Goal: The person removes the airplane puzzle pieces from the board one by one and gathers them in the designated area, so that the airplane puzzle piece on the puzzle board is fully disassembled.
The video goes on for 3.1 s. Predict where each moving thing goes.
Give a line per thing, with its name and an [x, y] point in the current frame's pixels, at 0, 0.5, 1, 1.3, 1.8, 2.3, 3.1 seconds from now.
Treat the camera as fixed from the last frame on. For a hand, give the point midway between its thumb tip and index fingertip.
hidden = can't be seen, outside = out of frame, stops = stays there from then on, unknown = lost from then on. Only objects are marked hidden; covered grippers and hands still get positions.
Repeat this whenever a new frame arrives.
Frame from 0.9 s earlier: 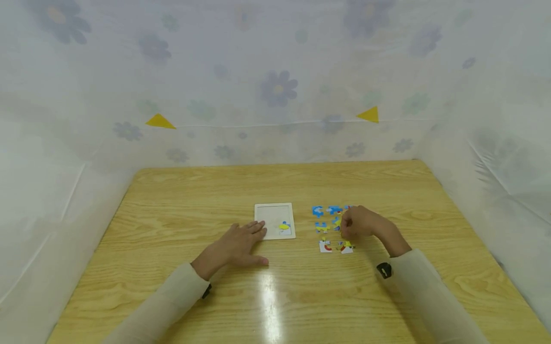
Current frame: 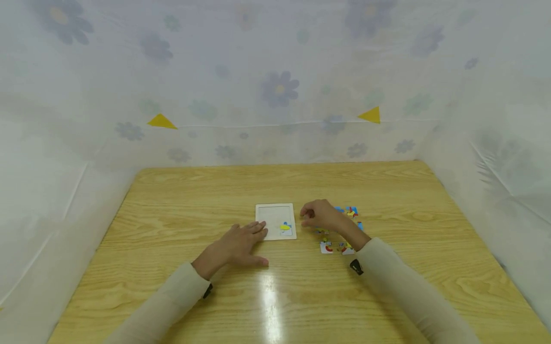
white corner puzzle piece with yellow wing: [285, 227] [285, 228] [285, 228] [285, 228] [286, 229] [289, 227] [322, 229]
right hand: [304, 222] [289, 226] [288, 229] [288, 229] [288, 222] [293, 219] [326, 220]

